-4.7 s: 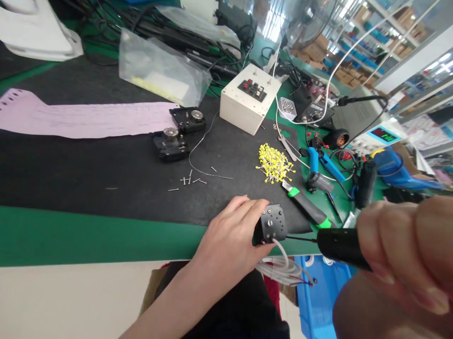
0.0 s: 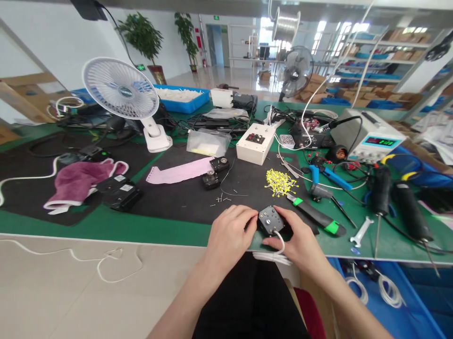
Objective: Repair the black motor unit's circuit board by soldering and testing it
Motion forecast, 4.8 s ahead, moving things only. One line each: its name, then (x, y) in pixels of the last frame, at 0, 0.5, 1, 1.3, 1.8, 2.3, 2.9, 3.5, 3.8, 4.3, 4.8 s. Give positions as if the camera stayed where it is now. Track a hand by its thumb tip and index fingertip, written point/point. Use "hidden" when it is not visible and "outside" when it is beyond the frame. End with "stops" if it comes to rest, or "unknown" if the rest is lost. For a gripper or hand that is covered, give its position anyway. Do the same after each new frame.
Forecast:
black motor unit with circuit board and white cable: (271, 220) (266, 222) (264, 223) (263, 223) (264, 222) (273, 212) (271, 219) (271, 215) (277, 215) stops
black motor cover with white label: (283, 229) (280, 226) (280, 227) (278, 225) (281, 226) (288, 223) (283, 223) (284, 223) (291, 222) stops
left hand: (255, 218)/(259, 219) (227, 201)/(228, 201) (253, 213)/(258, 212) (251, 211)/(255, 212) (250, 208)/(255, 210) (231, 200)/(233, 199) (271, 214)/(276, 214) (256, 214)/(260, 215) (226, 202)/(228, 203) (273, 222)/(274, 222) (272, 219)/(269, 223)
right hand: (267, 239)/(275, 209) (271, 234)/(270, 211) (271, 233)/(269, 211) (270, 234)/(270, 214) (273, 234)/(271, 214) (277, 225)/(284, 206) (277, 228)/(279, 210) (277, 228)/(280, 212) (280, 225)/(286, 205) (279, 222)/(284, 200) (280, 223)/(283, 201)

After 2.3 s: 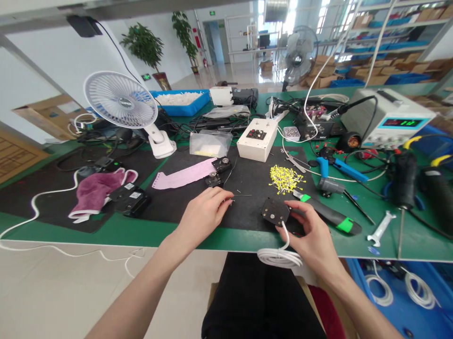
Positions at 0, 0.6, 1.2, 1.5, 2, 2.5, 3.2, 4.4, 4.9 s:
black motor unit with circuit board and white cable: (276, 212) (274, 221) (274, 215) (280, 215) (284, 216) (284, 217) (263, 213) (279, 309) outside
black motor cover with white label: (293, 223) (288, 225) (290, 224) (299, 223) (297, 223) (299, 223) (289, 223) (236, 336) outside
left hand: (232, 202)/(234, 200) (272, 216)/(278, 216) (257, 216)/(260, 218) (228, 203)/(230, 204) (275, 224)/(276, 224) (274, 220)/(271, 225) (234, 199)/(236, 201) outside/(264, 286) outside
right hand: (282, 226)/(288, 205) (281, 229)/(281, 211) (281, 229)/(283, 213) (285, 226)/(289, 205) (283, 223)/(287, 200) (284, 223)/(285, 201) (283, 222)/(280, 212) outside/(276, 282) outside

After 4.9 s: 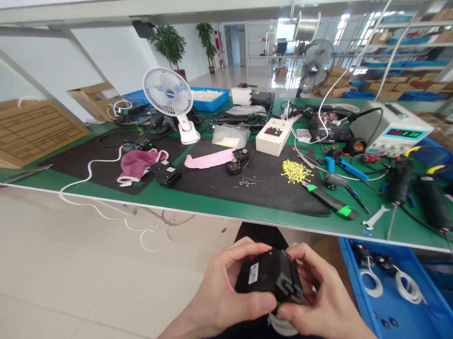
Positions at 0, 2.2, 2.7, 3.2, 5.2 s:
black motor unit with circuit board and white cable: (287, 278) hidden hidden (308, 259) (313, 270)
black motor cover with white label: (259, 274) (179, 207) (134, 189) (150, 184) (150, 184)
left hand: (276, 307)/(274, 254) (158, 203)/(185, 195) (141, 183)/(135, 179) (198, 209)/(194, 197) (260, 176)/(260, 173)

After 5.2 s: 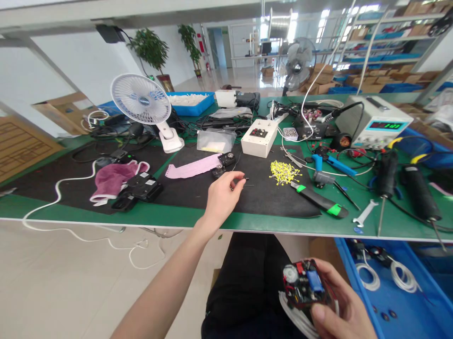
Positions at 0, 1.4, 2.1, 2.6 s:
black motor unit with circuit board and white cable: (304, 282) (275, 247) (258, 225) (260, 228)
left hand: (245, 183)/(245, 179) (280, 271)/(261, 237) (264, 237)/(252, 215) (261, 236)/(254, 219)
right hand: (315, 301)/(308, 264) (304, 294)/(296, 282) (316, 256)/(315, 252) (307, 262)/(306, 255)

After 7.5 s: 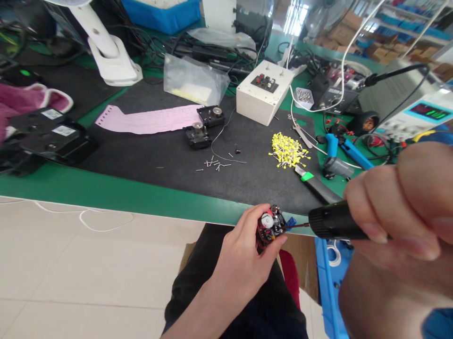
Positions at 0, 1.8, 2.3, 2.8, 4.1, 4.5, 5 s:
black electric screwdriver: hidden hidden hidden outside (444, 211) stops
black motor unit with circuit board and white cable: (273, 226) (260, 225) (262, 229) (250, 227) (286, 244) (291, 242) (290, 246)
left hand: (278, 236)/(270, 209) (258, 225)/(248, 207) (251, 225)/(252, 206) (265, 231)/(243, 206) (290, 263)/(293, 255) (278, 251)/(281, 244) (256, 184)/(263, 180)

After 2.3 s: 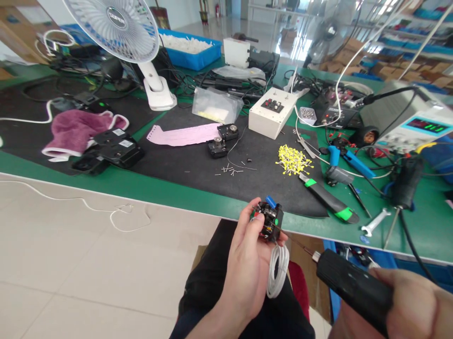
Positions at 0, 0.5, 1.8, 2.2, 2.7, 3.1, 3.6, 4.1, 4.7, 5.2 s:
black electric screwdriver: hidden outside (444, 216) stops
black motor unit with circuit board and white cable: (268, 219) (259, 217) (288, 232) (292, 231) (292, 238) (292, 260) (304, 320) outside (310, 295) (287, 236)
left hand: (259, 215)/(260, 201) (270, 219)/(253, 201) (290, 245)/(293, 240) (281, 236)/(283, 231) (264, 186)/(270, 183) (283, 249)/(277, 252) (270, 301)/(275, 302) outside (279, 287)/(285, 280) (284, 263)/(276, 226)

